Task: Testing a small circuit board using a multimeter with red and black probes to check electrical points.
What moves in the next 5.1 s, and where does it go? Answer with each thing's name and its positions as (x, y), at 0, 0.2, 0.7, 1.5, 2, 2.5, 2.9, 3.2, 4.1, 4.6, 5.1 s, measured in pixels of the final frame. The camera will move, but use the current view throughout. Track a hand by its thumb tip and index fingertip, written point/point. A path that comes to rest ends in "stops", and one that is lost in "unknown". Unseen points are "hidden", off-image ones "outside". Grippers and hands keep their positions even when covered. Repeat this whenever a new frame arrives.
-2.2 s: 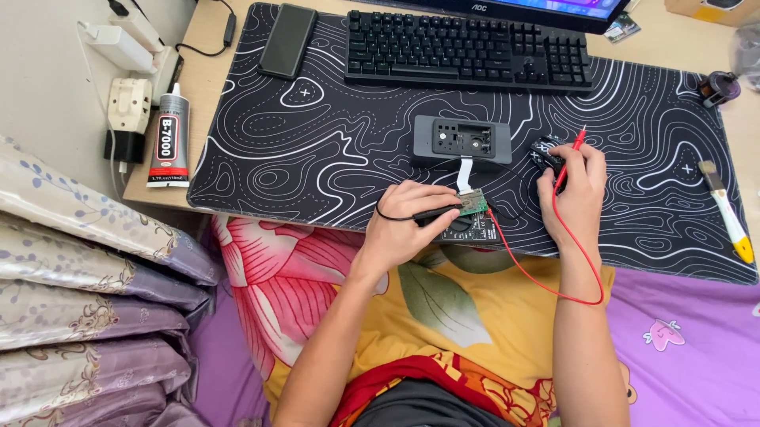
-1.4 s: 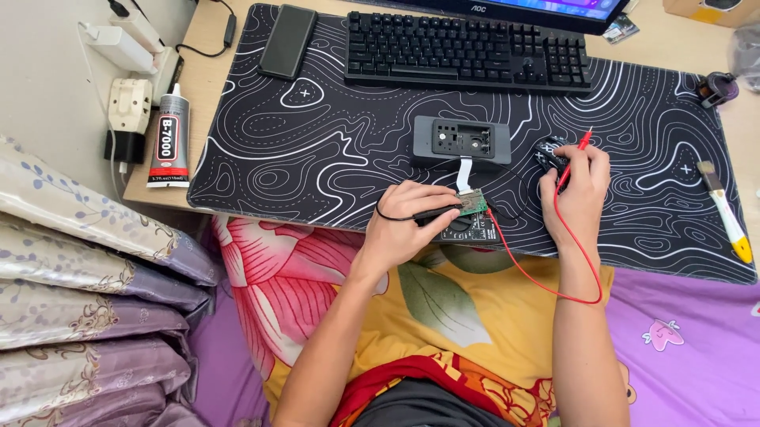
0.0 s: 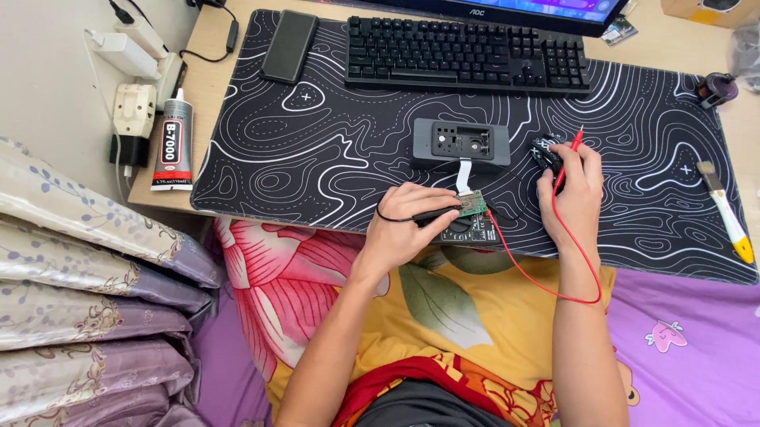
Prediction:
red multimeter probe: (570, 158) (570, 156) (570, 160) (502, 181) (501, 184) (503, 186) (503, 185) (500, 185) (493, 187) (502, 188) (501, 188)
right hand: (551, 172)/(552, 149) (550, 174)/(552, 147) (551, 173)/(553, 149) (488, 176)/(480, 185) (487, 178)/(478, 185) (485, 181)/(482, 184) stops

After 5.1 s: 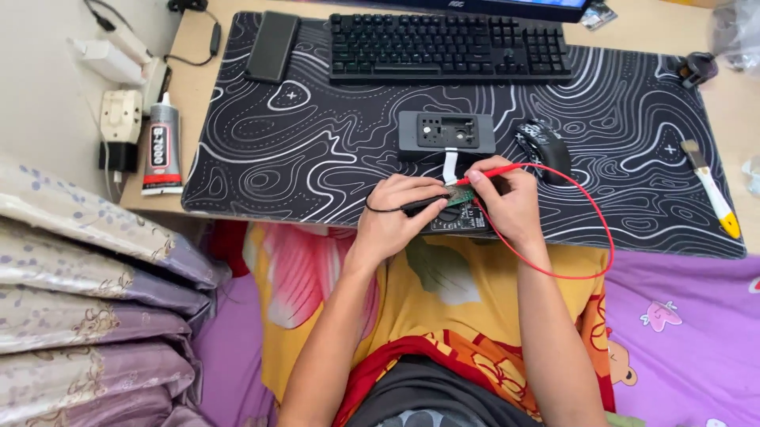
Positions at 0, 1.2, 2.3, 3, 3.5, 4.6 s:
red multimeter probe: (486, 174) (485, 175) (481, 175) (485, 172) (546, 147) (547, 148)
right hand: (471, 172)/(466, 174) (472, 172)/(466, 174) (468, 173)/(463, 173) (474, 168)/(467, 170) (537, 147)/(528, 138) (532, 155)/(529, 141)

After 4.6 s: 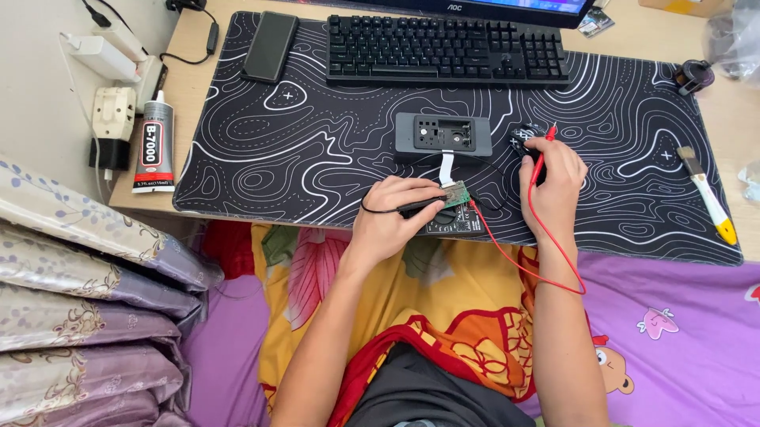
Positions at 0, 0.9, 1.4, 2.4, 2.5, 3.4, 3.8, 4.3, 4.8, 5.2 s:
red multimeter probe: (544, 153) (543, 155) (544, 156) (548, 158) (547, 157) (501, 186) (492, 187) stops
right hand: (529, 160)/(526, 147) (529, 160)/(525, 148) (528, 162)/(525, 149) (528, 164)/(530, 149) (527, 164)/(530, 149) (495, 180)/(483, 181) (477, 187)/(473, 182) (473, 184)/(467, 183) (470, 190)/(466, 187) (468, 191)/(464, 187)

